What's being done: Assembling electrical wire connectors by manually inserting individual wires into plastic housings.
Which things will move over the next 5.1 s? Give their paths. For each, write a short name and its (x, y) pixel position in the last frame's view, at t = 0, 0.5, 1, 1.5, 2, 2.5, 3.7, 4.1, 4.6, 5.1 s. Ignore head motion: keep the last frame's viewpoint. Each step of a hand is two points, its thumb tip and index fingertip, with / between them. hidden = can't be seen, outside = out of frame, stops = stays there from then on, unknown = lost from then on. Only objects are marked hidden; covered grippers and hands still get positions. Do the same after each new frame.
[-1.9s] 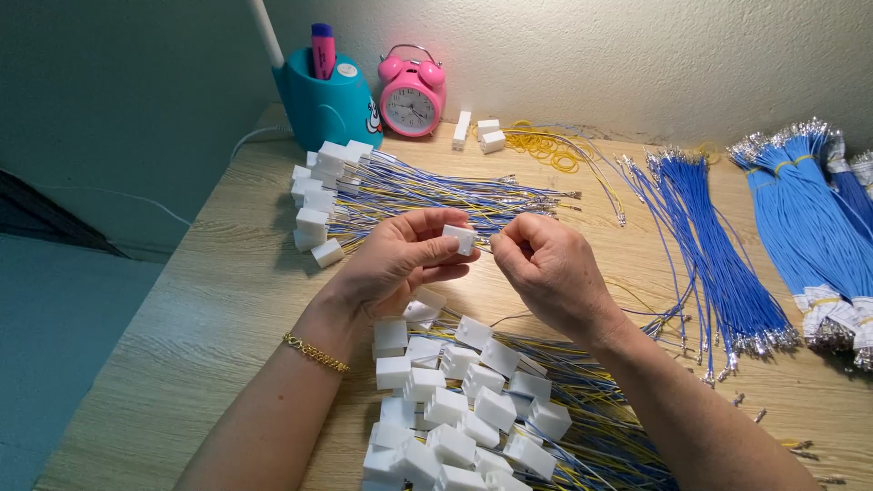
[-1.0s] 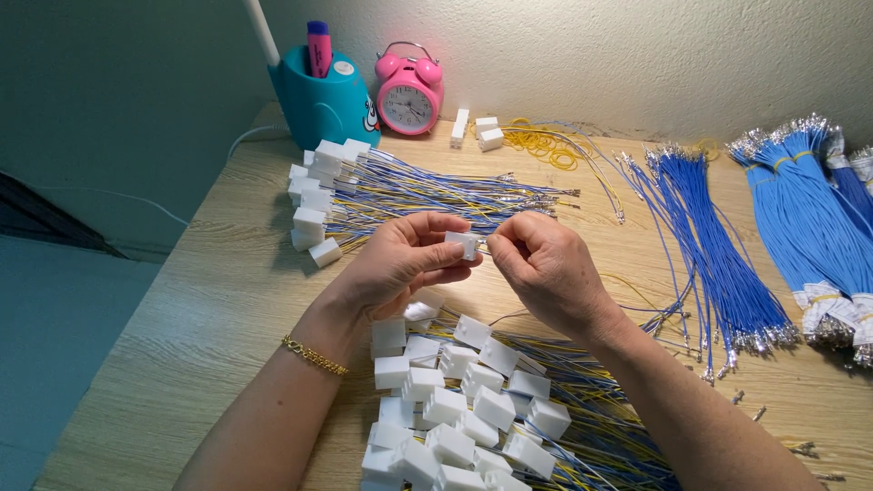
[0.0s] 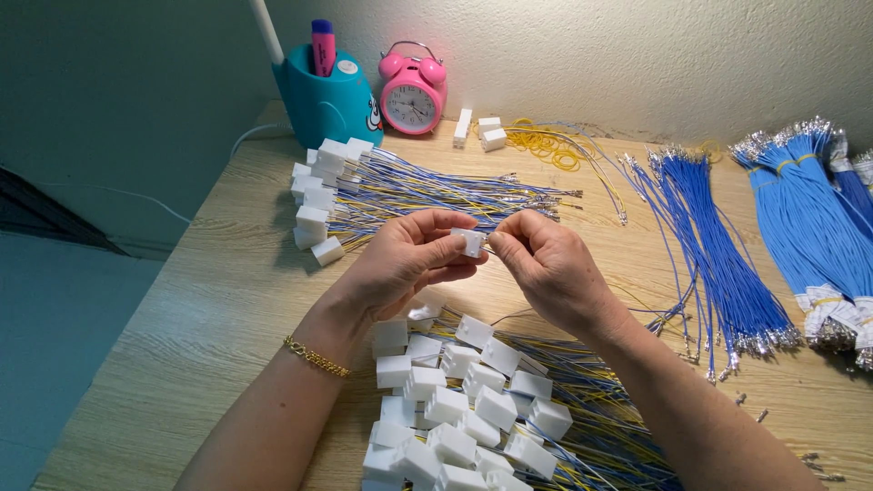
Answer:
white connector housing with wires: (468, 243) (469, 244) (472, 247) (471, 247) (474, 244) (476, 250) (471, 242) (453, 229) (322, 202) (327, 247)
left hand: (468, 241)/(475, 223) (469, 242)/(475, 225) (469, 244)/(477, 228) (468, 245)/(475, 227) (471, 240)/(476, 225) (475, 247)/(481, 232) (468, 238)/(477, 219) (452, 226)/(457, 205) (317, 199)/(323, 191) (323, 273)/(323, 259)
right hand: (494, 232)/(494, 245) (494, 236)/(495, 252) (494, 233)/(497, 250) (491, 235)/(492, 252) (498, 233)/(496, 248) (496, 236)/(498, 249) (495, 234)/(496, 242) (484, 241)/(485, 235) (559, 212)/(546, 225) (525, 258)/(528, 259)

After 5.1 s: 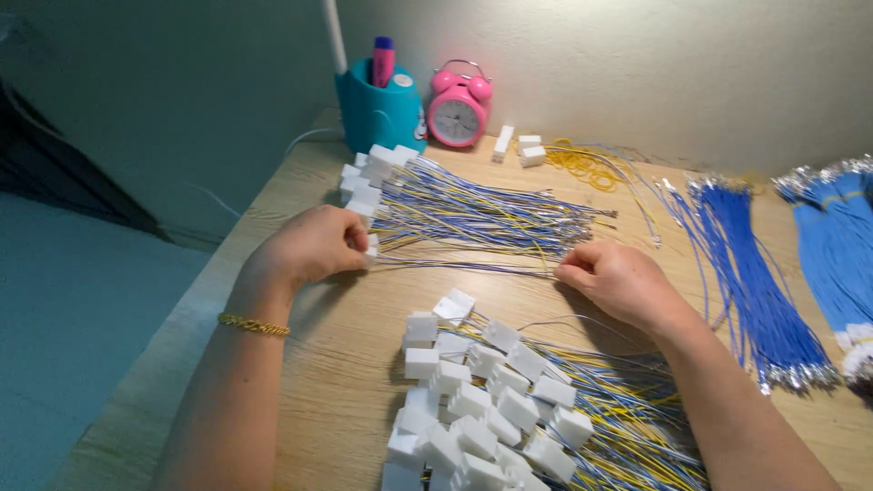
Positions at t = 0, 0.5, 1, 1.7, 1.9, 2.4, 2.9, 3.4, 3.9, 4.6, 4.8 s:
white connector housing with wires: (370, 245) hidden hidden (353, 261) stops
blue wire with metal terminals: hidden hidden hidden hidden hidden (720, 347) outside outside (801, 183) (655, 267) (649, 283)
left hand: (365, 269)/(365, 255) (394, 269)/(392, 257) (413, 271)/(411, 259) (526, 363)/(530, 346) (526, 373)/(535, 352) (518, 378)/(528, 358) (506, 379)/(518, 357) (516, 322)/(534, 280) (526, 275)/(535, 235) (489, 237)/(507, 241) (498, 243)/(508, 252)
right hand: (558, 272)/(560, 274) (552, 279)/(555, 265) (705, 258)/(707, 255) (760, 307)/(752, 275) (761, 303)/(762, 270) (721, 345)/(738, 349) outside outside outside/(868, 126) (725, 222)/(713, 214) (723, 232)/(693, 227)

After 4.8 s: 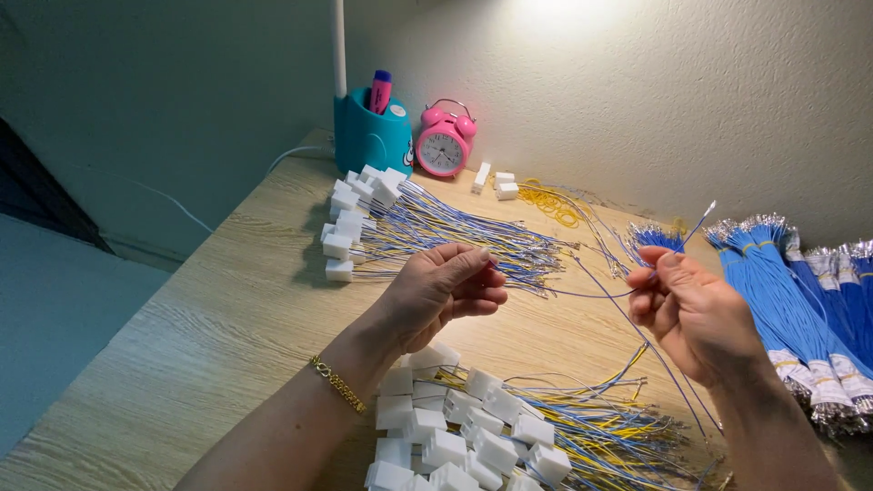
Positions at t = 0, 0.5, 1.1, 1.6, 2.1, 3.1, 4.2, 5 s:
blue wire with metal terminals: (610, 296) (526, 278) (531, 282) (596, 272) (624, 314) (607, 317) (539, 261) (525, 279)
left hand: (485, 254)/(492, 263) (513, 262)/(516, 270) (478, 357)/(494, 329) (554, 470)/(566, 442) (558, 469)/(543, 472) (576, 453)/(559, 440) (489, 273)/(503, 258) (483, 277)/(501, 264)
right hand: (666, 258)/(643, 254) (518, 288)/(515, 271) (540, 275)/(527, 274) (604, 277)/(601, 276) (634, 321)/(626, 320) (617, 326)/(609, 327) (541, 266)/(541, 267) (531, 278)/(531, 283)

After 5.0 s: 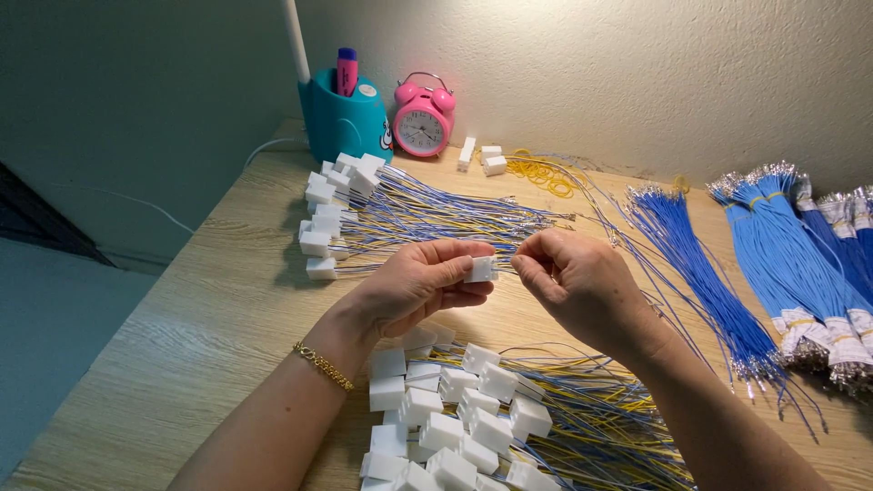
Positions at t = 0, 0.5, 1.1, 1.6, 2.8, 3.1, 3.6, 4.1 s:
white connector housing with wires: (479, 269) (478, 268) (477, 267) (477, 264) (423, 215) (347, 189) hidden hidden
left hand: (469, 263)/(488, 245) (468, 261)/(487, 248) (470, 259)/(484, 245) (470, 256)/(487, 244) (413, 207)/(428, 201) (339, 180)/(355, 180) (451, 235)/(475, 225) (533, 351)/(543, 348)
right hand: (519, 259)/(520, 264) (516, 254)/(517, 260) (502, 257)/(509, 260) (506, 248)/(503, 252) (529, 249)/(519, 249) (535, 248)/(535, 249) (519, 355)/(531, 358) (549, 446)/(562, 410)

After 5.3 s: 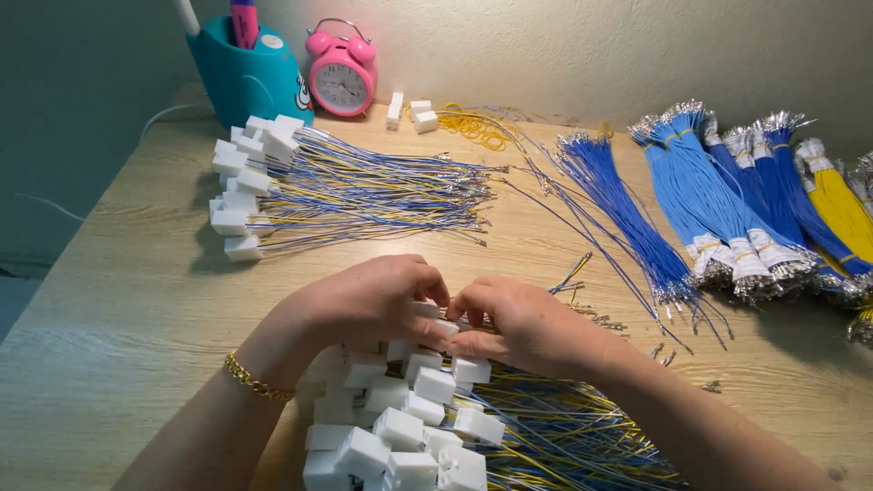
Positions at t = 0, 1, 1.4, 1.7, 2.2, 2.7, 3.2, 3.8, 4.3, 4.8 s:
white connector housing with wires: (445, 329) (406, 223) (408, 240) (414, 242) (419, 237) (416, 236) (416, 234) (416, 236) stops
blue wire with metal terminals: hidden hidden hidden (557, 194) (571, 152) (458, 232) (459, 234) (451, 233) (439, 232) (438, 228)
left hand: (445, 347)/(445, 308) (413, 223)/(420, 211) (419, 242)/(420, 224) (423, 242)/(426, 226) (410, 233)/(426, 217) (406, 231)/(424, 213) (404, 228)/(423, 212) (404, 229)/(422, 214) (406, 227)/(424, 214) (416, 230)/(430, 217)
right hand: (452, 346)/(461, 325) (634, 290)/(633, 309) (545, 202)/(548, 207) (560, 195)/(569, 202) (573, 148)/(574, 157) (462, 235)/(462, 232) (465, 235)/(468, 239) (455, 232)/(461, 236) (446, 232)/(448, 236) (443, 231)/(441, 238)

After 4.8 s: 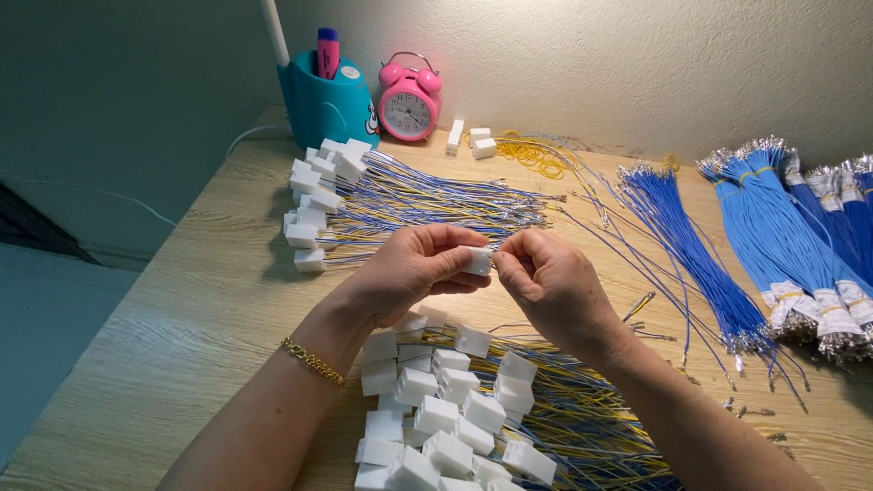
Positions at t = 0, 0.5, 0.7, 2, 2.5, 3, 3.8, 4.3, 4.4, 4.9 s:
white connector housing with wires: (477, 261) (475, 250) (382, 185) hidden hidden hidden hidden hidden hidden hidden
white connector housing with wires: (517, 367) (517, 367) (517, 367) (517, 367) (517, 367) (517, 367) (531, 353) (473, 242) (458, 230) (440, 229)
left hand: (472, 253)/(486, 241) (468, 242)/(483, 229) (377, 176)/(396, 170) (471, 286)/(494, 290) (486, 345)/(488, 323) (480, 349)/(485, 326) (527, 353)/(538, 320) (472, 251)/(489, 248) (461, 237)/(477, 239) (440, 227)/(449, 216)
right hand: (499, 255)/(496, 261) (500, 262)/(498, 243) (563, 249)/(548, 274) (491, 345)/(501, 338) (509, 318)/(511, 322) (534, 392)/(517, 350) (552, 365)/(566, 369) (644, 326)/(629, 357) (689, 321)/(674, 353) (649, 278)/(645, 297)

